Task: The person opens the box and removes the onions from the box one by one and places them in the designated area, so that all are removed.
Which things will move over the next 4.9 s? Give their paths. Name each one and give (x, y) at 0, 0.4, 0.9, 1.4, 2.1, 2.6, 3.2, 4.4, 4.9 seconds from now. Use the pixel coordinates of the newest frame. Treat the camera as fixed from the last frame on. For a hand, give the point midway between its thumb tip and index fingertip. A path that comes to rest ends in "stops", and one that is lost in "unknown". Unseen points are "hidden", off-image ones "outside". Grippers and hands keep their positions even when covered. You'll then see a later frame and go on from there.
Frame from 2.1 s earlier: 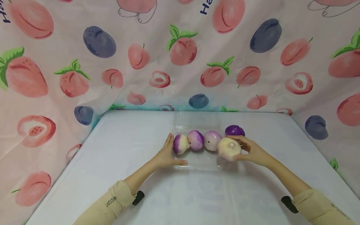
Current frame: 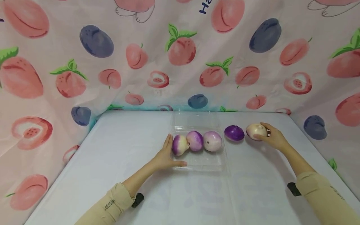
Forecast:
right hand: (258, 129) (257, 130) (256, 131) (255, 130) (254, 129) (254, 126) (244, 127) (218, 137) (216, 137)

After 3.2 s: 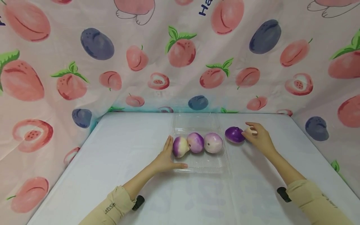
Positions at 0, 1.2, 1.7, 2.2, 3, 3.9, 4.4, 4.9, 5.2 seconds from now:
light purple onion: (213, 143) (213, 143) (213, 143) (212, 142) (214, 139) (220, 131) (221, 133) (221, 134) (222, 136)
right hand: (245, 128) (218, 139) (217, 139) (216, 140) (218, 136) (222, 131) (223, 134) stops

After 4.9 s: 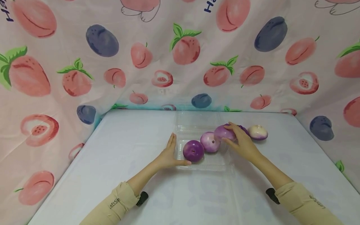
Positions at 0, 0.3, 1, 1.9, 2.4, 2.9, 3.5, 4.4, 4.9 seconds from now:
light purple onion: (224, 133) (225, 135) (227, 134) (240, 127) (250, 127) (264, 125) (276, 127) (280, 131) (278, 133)
right hand: (225, 133) (226, 133) (227, 133) (240, 127) (249, 125) (263, 122) (276, 124) (280, 127) (278, 131)

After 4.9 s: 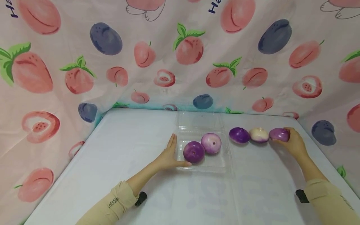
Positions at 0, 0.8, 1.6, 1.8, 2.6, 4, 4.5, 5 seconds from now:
right hand: (279, 133) (277, 134) (278, 135) (278, 134) (273, 132) (234, 129) (221, 132) (217, 137)

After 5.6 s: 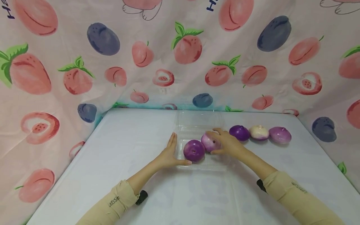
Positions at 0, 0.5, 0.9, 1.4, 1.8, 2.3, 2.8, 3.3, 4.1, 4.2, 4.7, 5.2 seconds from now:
bright purple onion with pale underside: (211, 142) (211, 142) (212, 139) (214, 137) (215, 136) (222, 137) (230, 137) (238, 137) (246, 137) (246, 138) (250, 142) (248, 150)
right hand: (210, 143) (209, 144) (211, 140) (213, 138) (215, 137) (222, 137) (232, 137) (239, 135) (244, 135) (245, 135) (250, 139) (247, 149)

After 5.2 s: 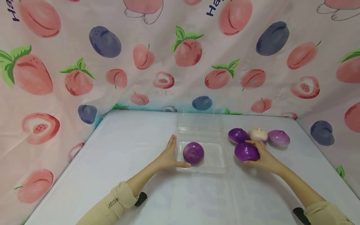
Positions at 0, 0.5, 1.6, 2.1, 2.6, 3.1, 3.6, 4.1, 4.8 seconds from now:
right hand: (246, 151) (244, 153) (242, 154) (242, 152) (241, 146) (238, 141) (224, 142) (213, 144) (199, 150)

